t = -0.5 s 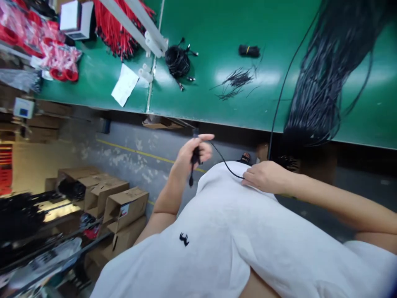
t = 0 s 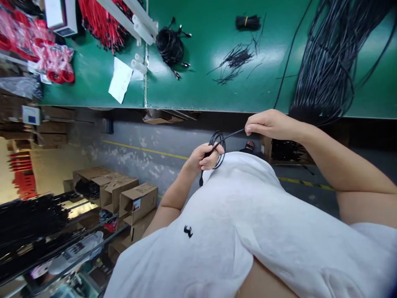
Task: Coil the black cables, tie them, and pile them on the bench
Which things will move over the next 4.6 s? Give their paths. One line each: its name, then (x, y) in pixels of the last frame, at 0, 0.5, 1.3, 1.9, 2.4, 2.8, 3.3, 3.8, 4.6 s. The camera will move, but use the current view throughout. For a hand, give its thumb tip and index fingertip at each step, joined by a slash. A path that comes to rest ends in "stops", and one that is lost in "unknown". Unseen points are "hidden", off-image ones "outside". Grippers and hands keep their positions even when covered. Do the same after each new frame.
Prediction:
black cable: (215, 148) (199, 147) (216, 149) (206, 146) (207, 150) (182, 141) (210, 147) (174, 145) (207, 150)
left hand: (214, 142)/(217, 152) (185, 129)/(195, 120) (194, 137)/(207, 143) (196, 138)/(206, 146) (192, 138)/(200, 154) (152, 137)/(159, 127) (209, 154)/(222, 162) (157, 139)/(155, 126) (203, 153)/(215, 151)
right hand: (244, 129)/(246, 136) (259, 148)/(264, 150) (260, 117)/(259, 122) (248, 115)/(246, 97) (213, 125)/(211, 126) (255, 116)/(259, 119) (226, 140)/(231, 143) (264, 126)/(266, 132) (229, 123)/(231, 129)

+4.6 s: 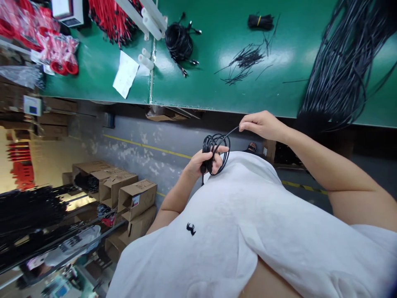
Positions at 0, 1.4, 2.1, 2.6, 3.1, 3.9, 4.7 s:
black cable: (215, 151) (222, 156) (211, 144) (201, 135) (213, 137) (227, 108) (231, 89)
black twist tie: hidden hidden hidden hidden hidden (259, 59) (235, 94)
left hand: (211, 153)/(224, 152) (219, 163)/(223, 173) (194, 129)/(198, 141) (189, 128)/(193, 134) (209, 123)/(212, 136) (221, 102)/(225, 115) (229, 86)/(232, 94)
right hand: (240, 124)/(239, 130) (221, 151)/(212, 145) (211, 135)/(213, 130) (206, 151)/(210, 154) (212, 135)/(211, 127) (260, 59)/(259, 61) (229, 90)/(235, 97)

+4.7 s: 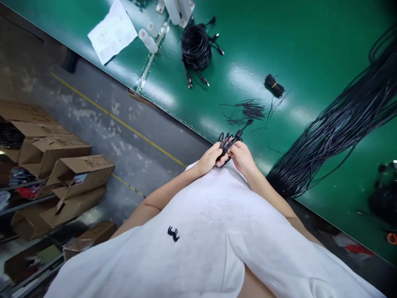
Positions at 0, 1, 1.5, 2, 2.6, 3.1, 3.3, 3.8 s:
black cable: (227, 146) (201, 151) (200, 166) (196, 172) (198, 158) (204, 143) (201, 139) (208, 136)
black twist tie: (228, 149) (208, 151) hidden hidden hidden hidden hidden hidden
left hand: (227, 148)/(226, 152) (204, 153)/(208, 142) (212, 163)/(211, 166) (209, 163)/(209, 163) (208, 145)/(215, 140) (214, 138)/(210, 133) (213, 142)/(215, 138) (222, 152)/(222, 142)
right hand: (225, 144)/(228, 149) (210, 153)/(213, 155) (210, 168)/(211, 164) (208, 166)/(214, 161) (209, 144)/(213, 141) (213, 136)/(215, 136) (214, 135)/(217, 134) (219, 126)/(221, 126)

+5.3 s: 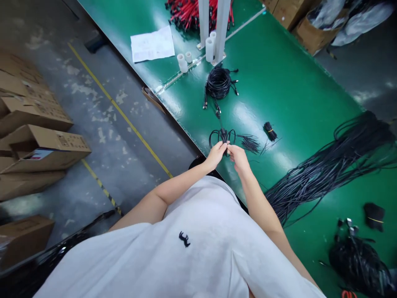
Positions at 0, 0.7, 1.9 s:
black cable: (222, 138) (220, 70) (239, 104)
left hand: (227, 143)/(229, 144) (218, 71)/(221, 67) (210, 188)/(212, 187)
right hand: (227, 144)/(228, 153) (226, 163)/(223, 170) (230, 202)/(229, 202)

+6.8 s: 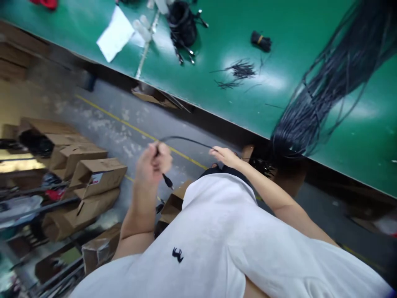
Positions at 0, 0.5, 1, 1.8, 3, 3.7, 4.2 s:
black cable: (177, 138) (209, 153) (195, 145) (185, 139) (185, 133) (181, 139) (205, 142)
left hand: (152, 144)/(163, 155) (206, 163)/(214, 165) (187, 141)/(198, 149) (190, 134)/(197, 129) (189, 128)/(197, 134) (166, 119)/(177, 110) (212, 147)/(216, 154)
right hand: (216, 152)/(212, 150) (230, 138)/(230, 140) (244, 139)/(240, 141) (228, 169)/(227, 169) (236, 167)/(242, 170) (259, 143)/(258, 148) (232, 142)/(235, 146)

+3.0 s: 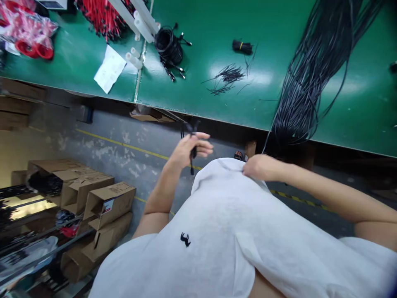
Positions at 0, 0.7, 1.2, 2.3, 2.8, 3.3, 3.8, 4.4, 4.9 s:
black cable: (192, 142) (189, 150) (214, 146) (181, 137) (224, 149) (195, 137) (222, 154) (192, 142) (219, 150)
left hand: (197, 137)/(205, 141) (174, 133)/(182, 123) (222, 150)/(226, 155) (158, 124)/(170, 121) (227, 147)/(229, 156) (183, 125)/(188, 116) (220, 153)/(228, 158) (204, 138)/(210, 136) (226, 161)/(227, 167)
right hand: (246, 164)/(252, 166) (262, 137)/(262, 142) (239, 141)/(242, 145) (271, 128)/(277, 133) (243, 134)/(244, 140) (266, 147)/(264, 148) (240, 131)/(240, 135) (242, 167)/(244, 167) (231, 153)/(229, 142)

